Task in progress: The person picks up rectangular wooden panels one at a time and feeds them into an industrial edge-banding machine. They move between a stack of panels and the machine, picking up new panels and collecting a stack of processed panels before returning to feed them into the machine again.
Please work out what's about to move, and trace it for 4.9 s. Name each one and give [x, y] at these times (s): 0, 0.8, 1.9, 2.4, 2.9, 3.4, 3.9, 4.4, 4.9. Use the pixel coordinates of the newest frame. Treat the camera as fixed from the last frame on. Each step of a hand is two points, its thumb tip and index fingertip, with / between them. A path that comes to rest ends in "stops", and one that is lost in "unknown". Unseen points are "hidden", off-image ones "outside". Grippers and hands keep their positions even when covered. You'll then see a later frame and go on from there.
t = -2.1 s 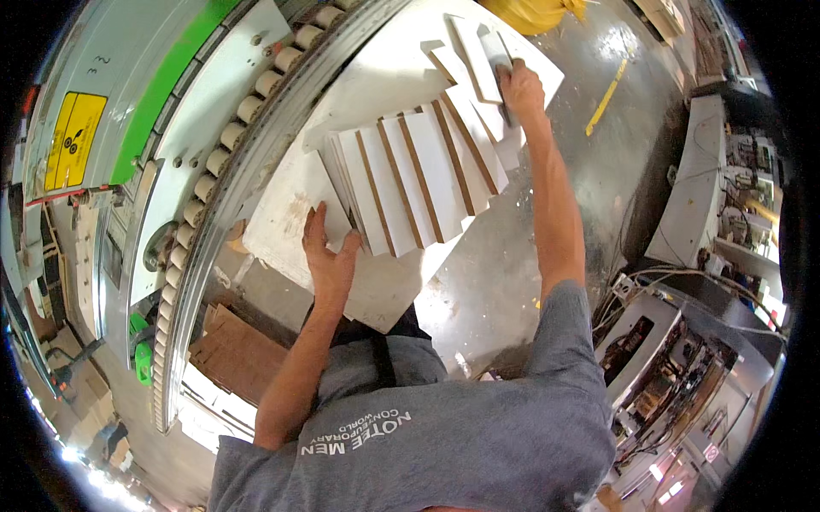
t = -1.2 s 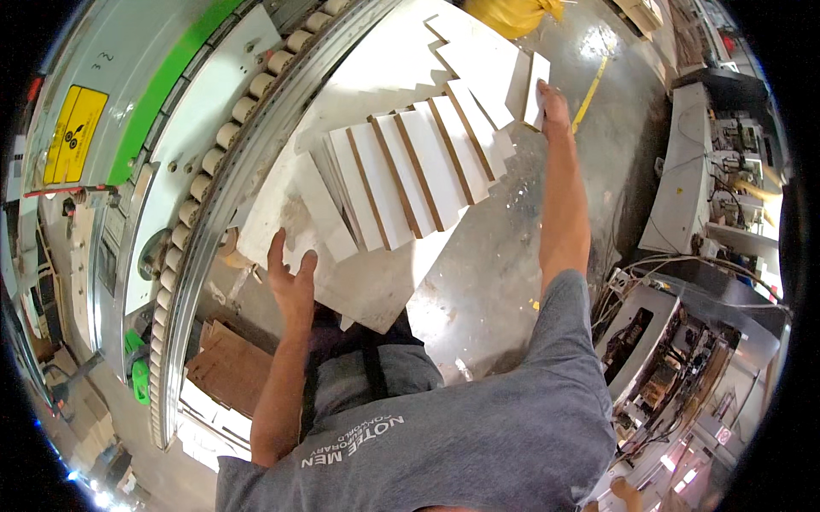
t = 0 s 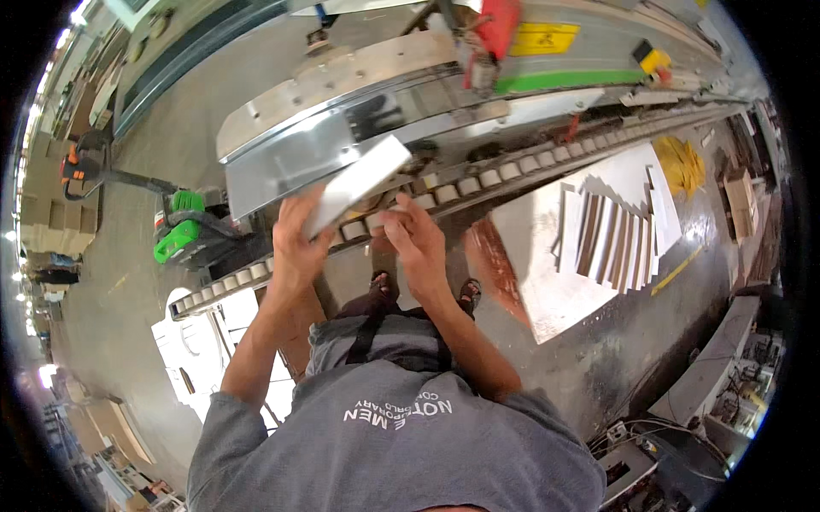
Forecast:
white rectangular wooden panel: [357, 184] [331, 114] [426, 80] hidden hidden hidden hidden hidden hidden
white rectangular wooden panel: [573, 232] [573, 232] [573, 232] [575, 223] [526, 216] [395, 135] [347, 109] [344, 108] [359, 103]
left hand: [331, 226]/[323, 190] [305, 145]/[301, 132] [428, 88]/[411, 89] [408, 139]/[403, 132] [442, 230]/[451, 189] [347, 173]/[347, 137] [315, 144]/[312, 123] [311, 138]/[307, 128] [324, 131]/[322, 123]
right hand: [393, 218]/[395, 197] [332, 135]/[338, 124] [435, 164]/[441, 139] [554, 233]/[573, 216] [535, 210]/[536, 203] [408, 138]/[401, 145] [349, 130]/[363, 121] [338, 130]/[348, 138] [354, 124]/[362, 132]

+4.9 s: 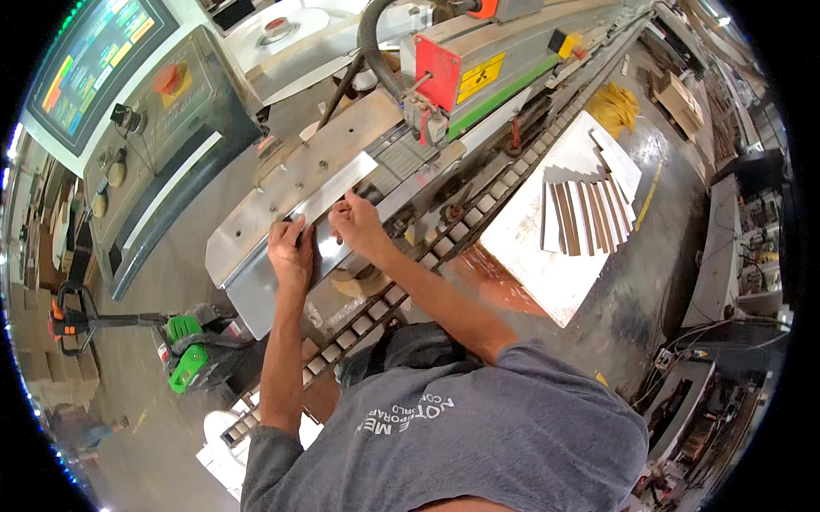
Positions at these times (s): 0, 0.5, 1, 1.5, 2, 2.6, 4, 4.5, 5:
white rectangular wooden panel: [332, 191] [378, 150] [411, 133] hidden hidden hidden hidden hidden hidden
white rectangular wooden panel: hidden hidden [594, 207] [589, 212] [502, 216] [335, 198] [367, 159] [401, 137] hidden
left hand: [307, 227]/[303, 220] [357, 183]/[352, 179] [387, 148]/[379, 141] [376, 212]/[372, 202] [457, 258]/[455, 218] [322, 234]/[315, 211] [336, 204]/[331, 193] [385, 155]/[383, 148] [370, 191]/[367, 181]
right hand: [334, 212]/[343, 216] [379, 166]/[386, 169] [498, 216]/[505, 194] [577, 234]/[586, 223] [478, 248]/[479, 237] [339, 229]/[345, 208] [363, 186]/[368, 189] [410, 211]/[409, 202] [568, 234]/[587, 222]

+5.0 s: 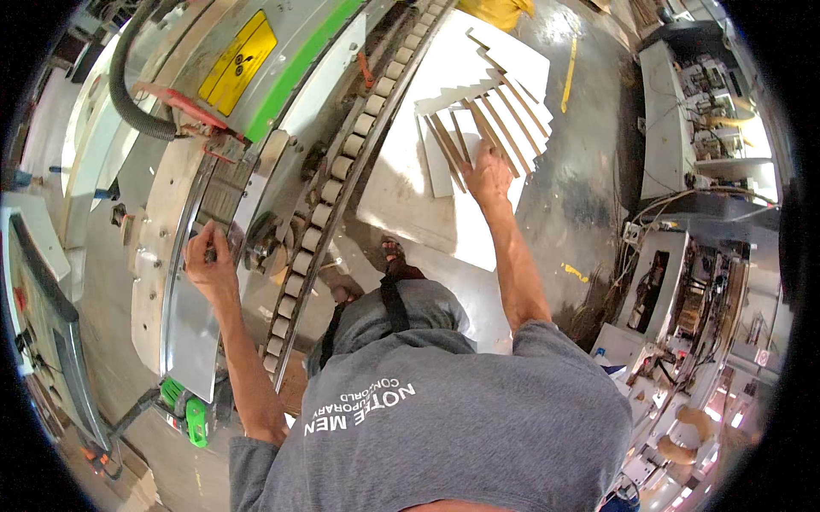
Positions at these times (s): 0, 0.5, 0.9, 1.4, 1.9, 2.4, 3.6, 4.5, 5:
white rectangular wooden panel: [482, 136] [470, 142] [417, 164] [200, 270] [185, 256] [186, 248] hidden hidden hidden
white rectangular wooden panel: [455, 148] [455, 148] [455, 148] [455, 148] [455, 148] [455, 148] [458, 138] [447, 156] [227, 255]
left hand: [216, 232]/[209, 223] [223, 245]/[217, 233] [224, 274]/[208, 260] [202, 306]/[188, 291] [192, 302]/[175, 294] [192, 291]/[181, 285] [222, 226]/[215, 219] [255, 276]/[245, 266] [247, 306]/[216, 287]
right hand: [466, 166]/[488, 143] [456, 163]/[478, 133] [428, 160]/[414, 167] [218, 276]/[220, 253] [200, 275]/[199, 260] [196, 268]/[204, 268] [455, 167]/[470, 143] [455, 171]/[460, 160] [246, 280]/[248, 254]

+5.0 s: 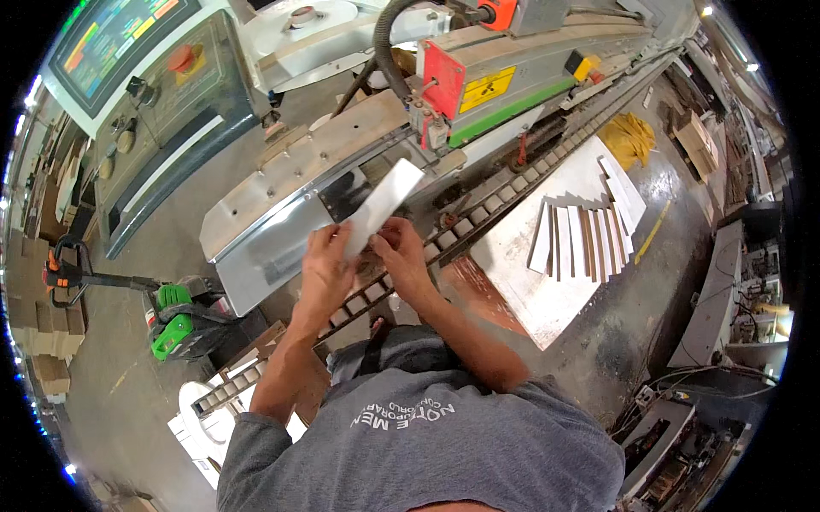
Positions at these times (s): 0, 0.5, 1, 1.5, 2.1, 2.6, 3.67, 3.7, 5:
white rectangular wooden panel: [381, 207] [317, 192] [314, 192] [343, 172] [400, 140] hidden hidden hidden hidden
white rectangular wooden panel: [564, 243] [564, 243] [564, 243] [564, 243] [564, 243] [560, 235] [356, 202] [344, 202] [327, 183]
left hand: [356, 259]/[347, 224] [299, 228]/[292, 210] [294, 228]/[287, 212] [325, 204]/[319, 192] [392, 153]/[385, 144] [390, 199]/[387, 189] [338, 241]/[331, 216] [327, 237]/[320, 214] [305, 219]/[297, 205]
right hand: [377, 237]/[386, 221] [330, 211]/[335, 203] [324, 210]/[328, 212] [360, 183]/[359, 180] [440, 211]/[442, 189] [544, 257]/[561, 241] [364, 217]/[366, 210] [355, 218]/[359, 206] [329, 204]/[339, 209]

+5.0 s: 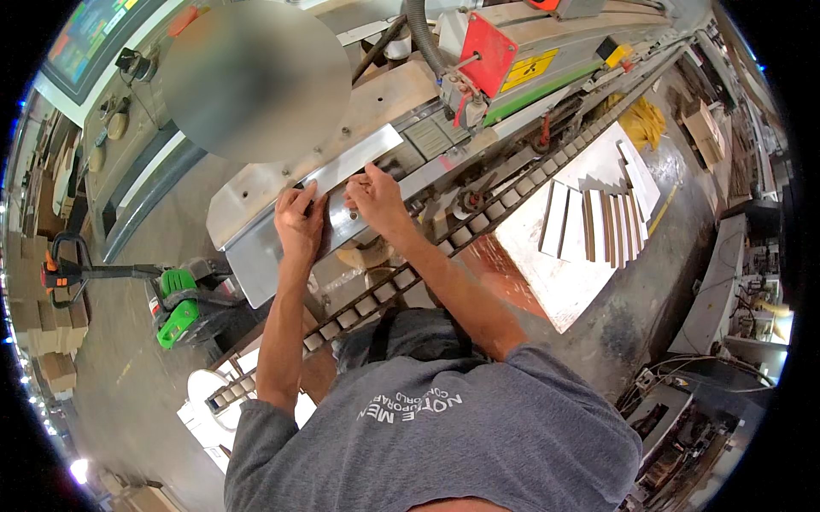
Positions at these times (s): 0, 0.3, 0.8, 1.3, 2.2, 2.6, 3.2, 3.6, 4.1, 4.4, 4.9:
white rectangular wooden panel: [348, 161] [387, 139] [417, 118] hidden hidden hidden hidden hidden hidden hidden hidden
white rectangular wooden panel: [573, 225] [573, 225] [573, 225] [569, 220] [360, 178] [341, 167] [340, 167] [363, 152] [417, 122] [429, 112] hidden
left hand: [322, 200]/[314, 185] [357, 174]/[349, 163] [414, 130]/[405, 125] [399, 187]/[394, 177] [325, 200]/[323, 191] [312, 205]/[301, 188] [312, 205]/[303, 190] [331, 191]/[323, 174] [395, 148]/[389, 137] [422, 124]/[415, 110] [454, 228]/[446, 201]
right hand: [350, 183]/[360, 188] [386, 156]/[392, 164] [453, 188]/[459, 160] [555, 242]/[578, 229] [363, 205]/[380, 177] [340, 194]/[358, 170] [339, 195]/[348, 190] [363, 176]/[369, 178] [434, 151]/[434, 128] [531, 196]/[538, 180] [549, 219]/[552, 210]

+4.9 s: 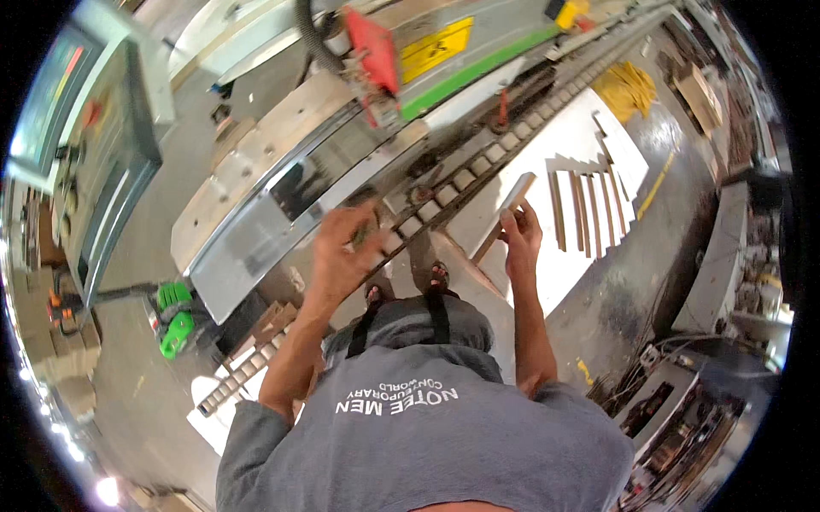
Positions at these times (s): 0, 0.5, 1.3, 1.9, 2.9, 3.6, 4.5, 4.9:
white rectangular wooden panel: [502, 218] [301, 183] [288, 172] [290, 172] [347, 125] hidden hidden hidden
white rectangular wooden panel: [548, 212] [548, 212] [548, 212] [548, 212] [548, 212] [560, 201] [337, 198] [283, 177]
left hand: [382, 235]/[372, 207] [285, 224]/[275, 205] [267, 214]/[255, 199] [265, 214]/[255, 200] [337, 146]/[329, 136] [325, 168]/[321, 157] [329, 244]/[309, 204] [276, 215]/[263, 192]
right hand: [506, 212]/[514, 200] [313, 197]/[318, 182] [290, 199]/[309, 172] [289, 199]/[302, 176] [358, 161]/[360, 152] [556, 219]/[566, 193] [346, 199]/[351, 190] [291, 201]/[299, 188]

